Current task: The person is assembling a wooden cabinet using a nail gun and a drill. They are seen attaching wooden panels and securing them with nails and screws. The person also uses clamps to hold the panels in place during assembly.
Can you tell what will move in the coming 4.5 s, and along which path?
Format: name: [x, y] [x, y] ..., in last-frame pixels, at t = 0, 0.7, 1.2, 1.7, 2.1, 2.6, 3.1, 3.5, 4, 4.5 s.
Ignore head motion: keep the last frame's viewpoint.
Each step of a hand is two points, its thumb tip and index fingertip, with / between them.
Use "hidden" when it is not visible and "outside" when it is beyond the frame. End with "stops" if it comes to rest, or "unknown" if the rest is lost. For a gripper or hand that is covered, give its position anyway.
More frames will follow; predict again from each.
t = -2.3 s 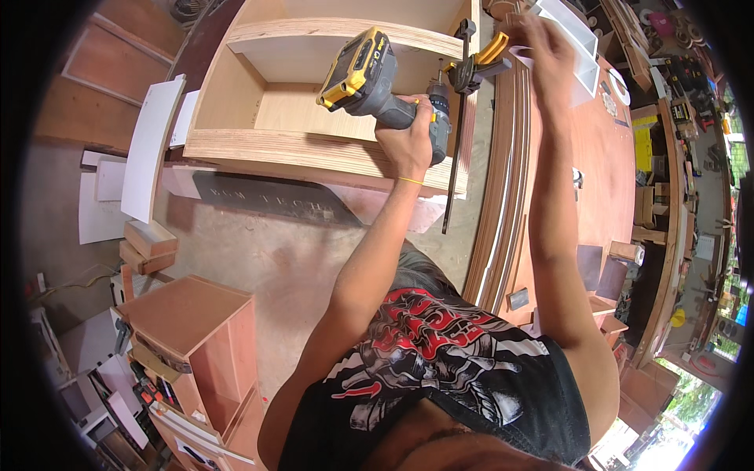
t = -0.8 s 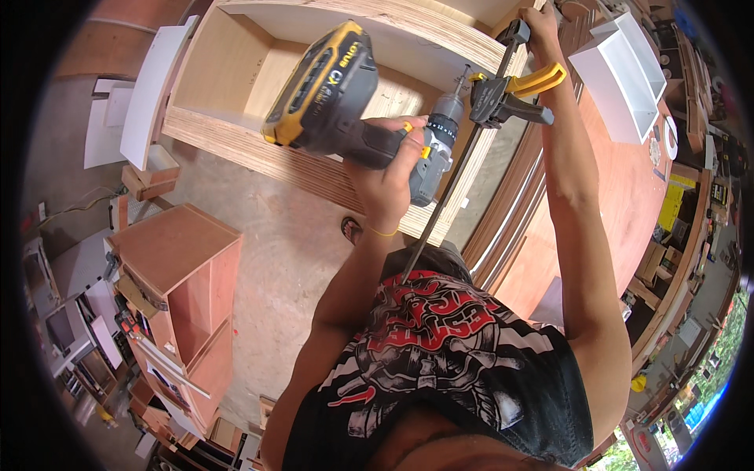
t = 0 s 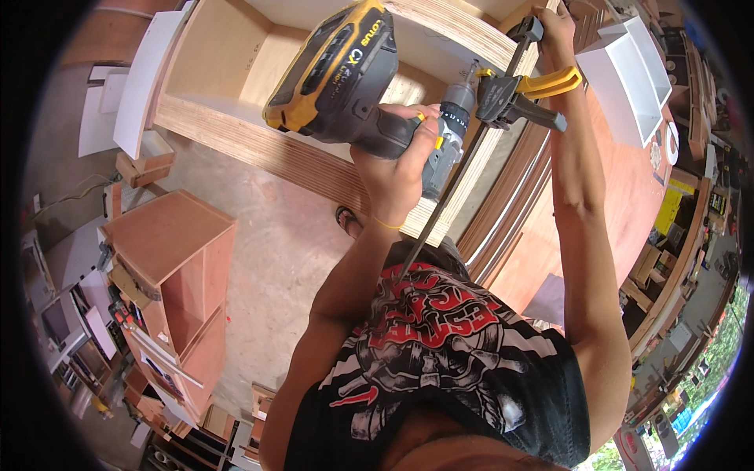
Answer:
yellow and gray cordless drill: [377, 118] [378, 97] [400, 105] [383, 105] [384, 121] [353, 159] [218, 376] [225, 333] [191, 264] [166, 135]
left hand: [431, 122]/[426, 114] [428, 100]/[420, 91] [439, 117]/[427, 105] [425, 104]/[420, 96] [430, 103]/[424, 100] [412, 104]/[395, 96] [239, 277]/[228, 271] [241, 293]/[244, 286] [204, 244]/[205, 238] [179, 129]/[183, 118]
right hand: [537, 9]/outside [535, 9]/outside [535, 10]/[536, 1] [533, 8]/outside [523, 3]/outside outside [479, 51]/[490, 25] [490, 49]/[496, 14] [590, 124]/[594, 122] [439, 70]/[495, 47]

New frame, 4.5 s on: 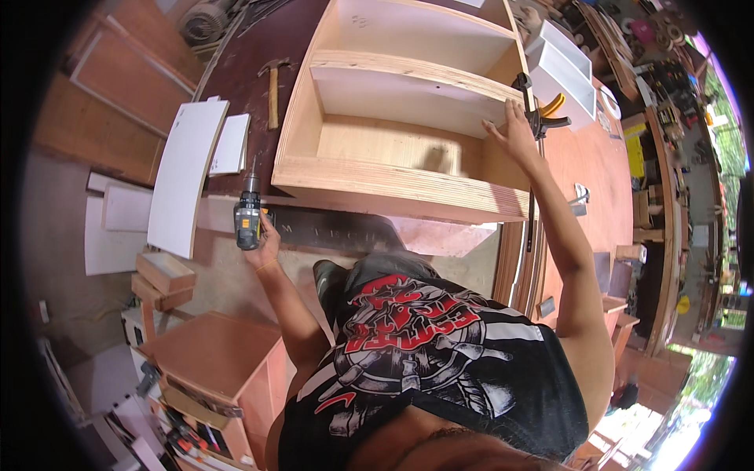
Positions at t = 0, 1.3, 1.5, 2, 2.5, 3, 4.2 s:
yellow and gray cordless drill: [249, 219] [244, 149] stops
yellow-handled bar clamp: [536, 124] [536, 124] [536, 124] [536, 124] [529, 122] [521, 116] [306, 69]
left hand: [241, 224]/[244, 212] [251, 165]/[267, 157] [251, 181]/[264, 178] [218, 163]/[229, 163] [302, 111]/[313, 114] [326, 60]/[332, 80] [304, 42]/[301, 35]
right hand: [486, 122]/[508, 99] [334, 96]/[325, 66] [358, 87]/[372, 70] [538, 149]/[555, 130] [536, 142]/[540, 119] [535, 105]/[536, 97] [308, 55]/[320, 49]

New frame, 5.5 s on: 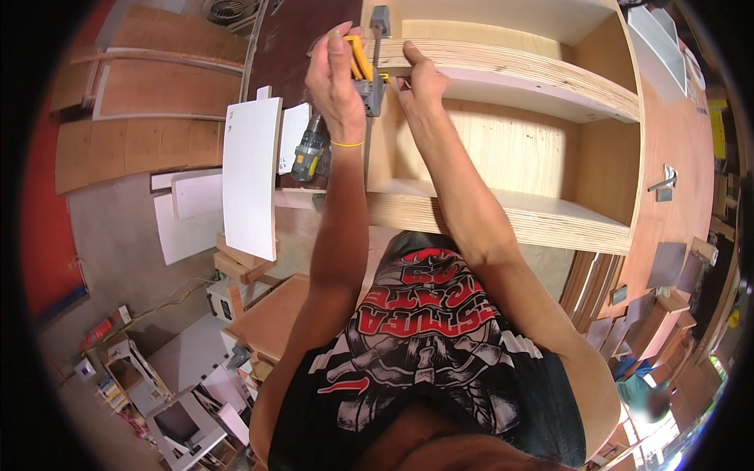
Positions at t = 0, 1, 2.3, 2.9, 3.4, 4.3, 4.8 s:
left hand: [327, 41]/[351, 29] [294, 47]/[338, 53] [298, 53]/[336, 47] [300, 44]/[344, 36] [305, 44]/[343, 30] [295, 50]/[334, 43] [304, 51]/[334, 36]
right hand: [406, 45]/[421, 51] [407, 46]/[412, 52] [405, 48]/[422, 56] [404, 46]/[424, 59] [406, 46]/[420, 55] [391, 50]/[416, 65] [400, 46]/[417, 63]

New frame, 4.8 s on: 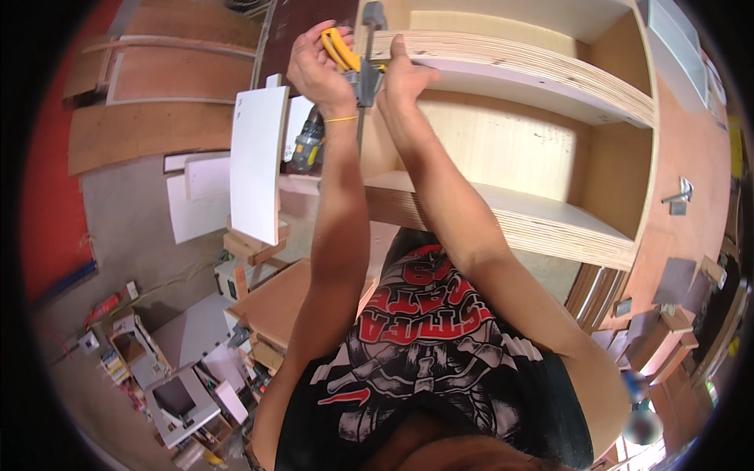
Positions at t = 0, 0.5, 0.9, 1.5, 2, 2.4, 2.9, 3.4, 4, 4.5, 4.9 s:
left hand: [294, 44]/[327, 28] [297, 37]/[331, 29] [303, 41]/[333, 35] [298, 36]/[325, 22] [300, 36]/[327, 22] [288, 37]/[321, 30] [315, 26]/[342, 19] [332, 14]/[352, 12] [270, 111]/[278, 86] [382, 299]/[379, 300] [395, 324]/[400, 323]
right hand: [400, 37]/[420, 54] [420, 64]/[436, 48] [551, 50]/[564, 45] [519, 50]/[533, 53] [615, 91]/[635, 80] [585, 102]/[605, 72] [542, 80]/[559, 58] [296, 90]/[337, 27] [407, 39]/[426, 2] [448, 42]/[430, 15] [462, 28]/outside

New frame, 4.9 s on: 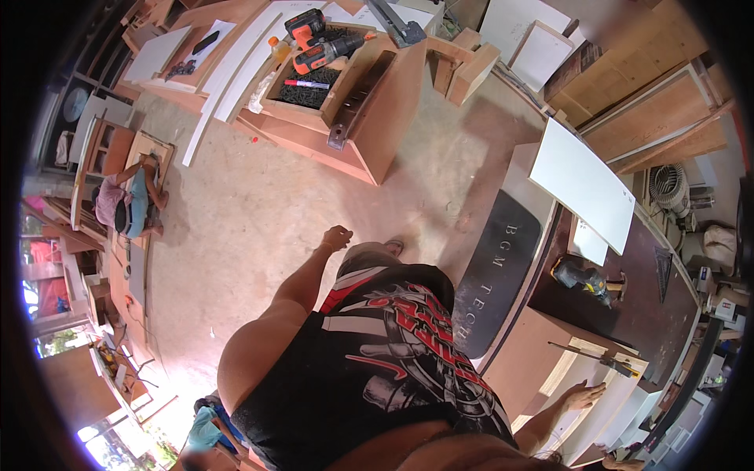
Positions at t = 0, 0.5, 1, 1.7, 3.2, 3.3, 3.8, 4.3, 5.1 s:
orange and black cordless drill: [313, 47] [313, 47] [319, 42] [392, 71] [601, 352] [600, 351] [599, 351] [597, 354] [595, 357]
left hand: [354, 233]/[349, 234] [308, 89]/[315, 94] [319, 31]/[318, 33] [364, 34]/[403, 33] [593, 373]/[600, 367] [593, 372]/[600, 364] [592, 375]/[599, 370] stops
right hand: [589, 382]/[606, 384] [577, 392]/[595, 395] [556, 396]/[565, 407] [552, 387]/[556, 389] [596, 359]/[597, 352] [596, 359]/[597, 352] [594, 359]/[594, 351] [594, 367]/[596, 350] [594, 372]/[597, 352]

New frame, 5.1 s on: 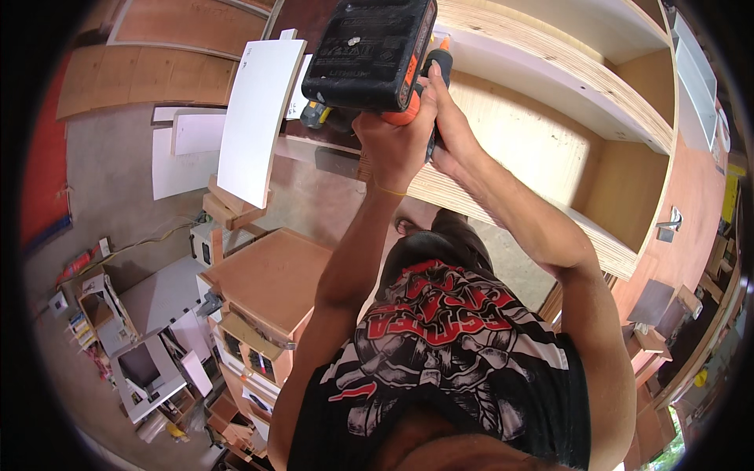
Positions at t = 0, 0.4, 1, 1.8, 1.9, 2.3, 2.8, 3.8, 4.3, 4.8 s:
orange and black cordless drill: [398, 94] [398, 93] [400, 91] [404, 84] [406, 80] [402, 80] [403, 77] [396, 102] [277, 250] [272, 351]
left hand: [433, 94]/[421, 83] [435, 89]/[427, 80] [434, 87]/[424, 77] [432, 82]/[418, 74] [431, 79]/[419, 71] [433, 82]/[417, 76] [433, 79]/[417, 75] [426, 104]/[411, 96] [305, 244]/[282, 238] [266, 347]/[263, 338]
right hand: [441, 68]/[398, 82] [445, 66]/[398, 81] [450, 63]/[402, 79] [446, 60]/[404, 75] [448, 58]/[406, 73] [443, 58]/[401, 74] [439, 62]/[409, 73] [432, 79]/[403, 91] [461, 71]/[436, 88] [435, 61]/[465, 44]

